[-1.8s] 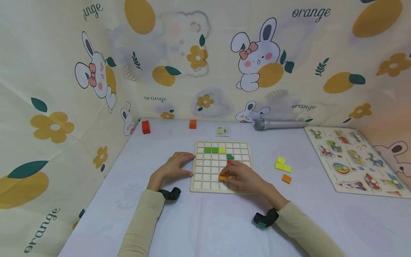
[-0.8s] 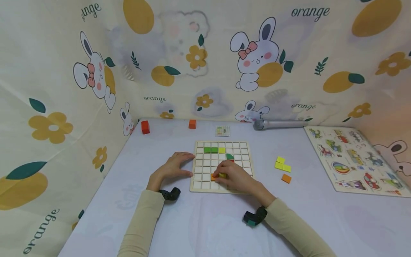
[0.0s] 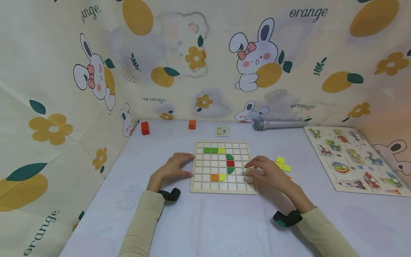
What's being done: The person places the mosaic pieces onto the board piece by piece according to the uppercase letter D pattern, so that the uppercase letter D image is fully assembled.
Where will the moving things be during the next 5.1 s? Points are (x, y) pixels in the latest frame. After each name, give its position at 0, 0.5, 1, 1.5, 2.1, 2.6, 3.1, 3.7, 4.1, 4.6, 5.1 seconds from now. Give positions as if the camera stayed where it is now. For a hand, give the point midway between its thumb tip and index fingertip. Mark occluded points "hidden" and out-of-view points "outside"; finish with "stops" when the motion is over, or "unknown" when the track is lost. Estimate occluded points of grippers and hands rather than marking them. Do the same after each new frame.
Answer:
orange square tile: (286, 178) (286, 178) (286, 178) (286, 178) (256, 174) (224, 176) (209, 178) stops
right hand: (250, 172) (280, 173) (289, 178) (288, 179) (259, 176) (228, 177) (211, 179) (210, 179) (219, 174) (252, 165) (278, 156)

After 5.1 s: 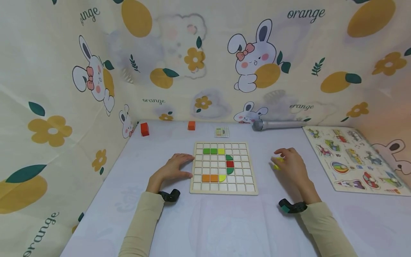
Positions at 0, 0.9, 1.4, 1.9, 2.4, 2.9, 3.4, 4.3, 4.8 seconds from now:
yellow square tile: (280, 159) (277, 161) (248, 164) (214, 171) (205, 170) stops
right hand: (277, 156) (278, 160) (250, 164) (216, 171) (208, 171) (210, 172) (213, 169) (262, 163) (279, 166)

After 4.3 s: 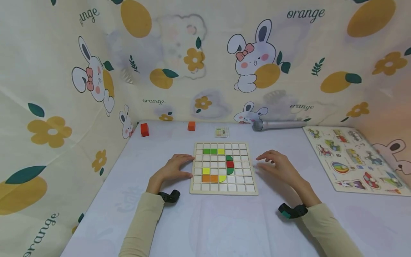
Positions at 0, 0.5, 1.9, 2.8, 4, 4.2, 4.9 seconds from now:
yellow square tile: (279, 168) (279, 168) (233, 164) (206, 165) stops
right hand: (262, 163) (279, 166) (236, 164) (209, 165) (231, 160) (243, 160) (282, 163)

